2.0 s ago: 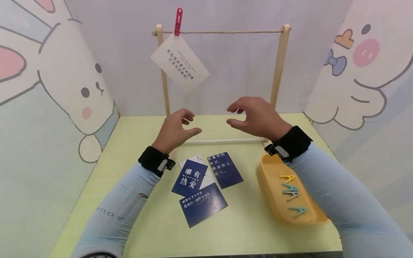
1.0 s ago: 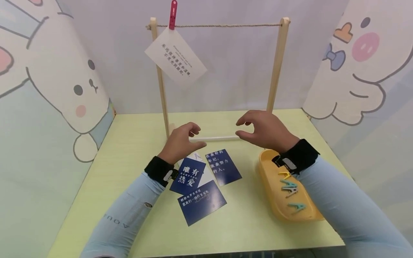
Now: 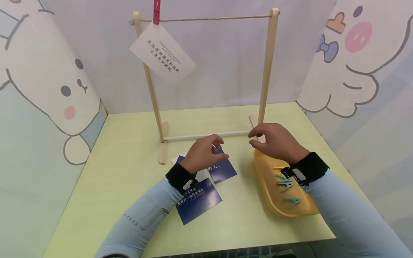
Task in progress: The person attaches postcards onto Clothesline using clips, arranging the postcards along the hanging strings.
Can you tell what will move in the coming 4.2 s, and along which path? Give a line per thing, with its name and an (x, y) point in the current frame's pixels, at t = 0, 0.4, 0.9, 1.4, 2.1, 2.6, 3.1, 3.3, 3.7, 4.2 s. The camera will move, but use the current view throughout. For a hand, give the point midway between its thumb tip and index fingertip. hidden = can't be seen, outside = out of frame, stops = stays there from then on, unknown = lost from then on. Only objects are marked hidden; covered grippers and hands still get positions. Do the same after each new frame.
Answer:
left hand: (228, 151) (242, 157) (249, 162) (254, 167) (260, 177) (261, 179) (262, 179) (262, 179) (261, 178) (258, 174)
right hand: (253, 140) (265, 145) (273, 149) (275, 156) (277, 168) stops

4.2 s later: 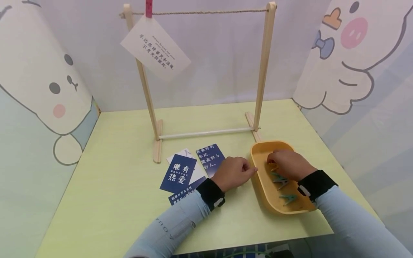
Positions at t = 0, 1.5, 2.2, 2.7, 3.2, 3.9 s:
yellow clothespin: (274, 168) (274, 167) (274, 167) (277, 157) (277, 153) (275, 147)
left hand: (254, 173) (210, 152) (207, 152) (207, 152) (207, 153) (207, 158)
right hand: (273, 168) (273, 167) (274, 168) (276, 160) (275, 155) (272, 148)

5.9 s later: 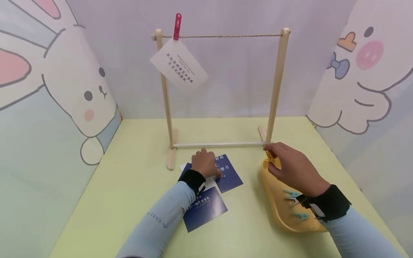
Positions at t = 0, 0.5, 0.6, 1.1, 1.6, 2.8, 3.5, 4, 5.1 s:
yellow clothespin: (270, 156) (268, 158) (268, 158) (262, 159) (264, 158) (261, 150) (256, 136) (252, 128) (244, 99)
navy postcard with four lines of white text: (226, 173) (226, 173) (226, 173) (225, 173) (222, 171) (217, 146) (215, 130) (214, 117) (205, 91)
left hand: (220, 169) (220, 171) (220, 171) (218, 165) (214, 156) (208, 140) (204, 126) (203, 114) (195, 86)
right hand: (269, 158) (267, 159) (267, 159) (265, 160) (266, 158) (264, 152) (261, 139) (256, 132) (248, 103)

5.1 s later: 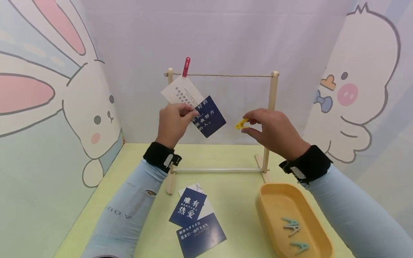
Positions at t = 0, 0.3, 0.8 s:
yellow clothespin: (242, 124) (241, 111) (236, 99)
navy postcard with four lines of white text: (208, 117) (205, 110) (204, 102)
left hand: (199, 112) (195, 105) (194, 95)
right hand: (245, 128) (245, 115) (240, 102)

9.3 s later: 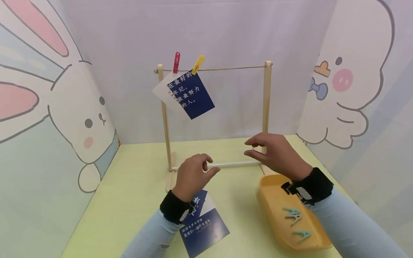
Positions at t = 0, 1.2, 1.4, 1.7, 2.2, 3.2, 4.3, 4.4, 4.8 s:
left hand: (218, 166) (237, 177) (244, 179) (253, 185) (262, 194) (268, 202) stops
right hand: (248, 151) (265, 175) (268, 178) (273, 183) (277, 189) (277, 199) (281, 204) stops

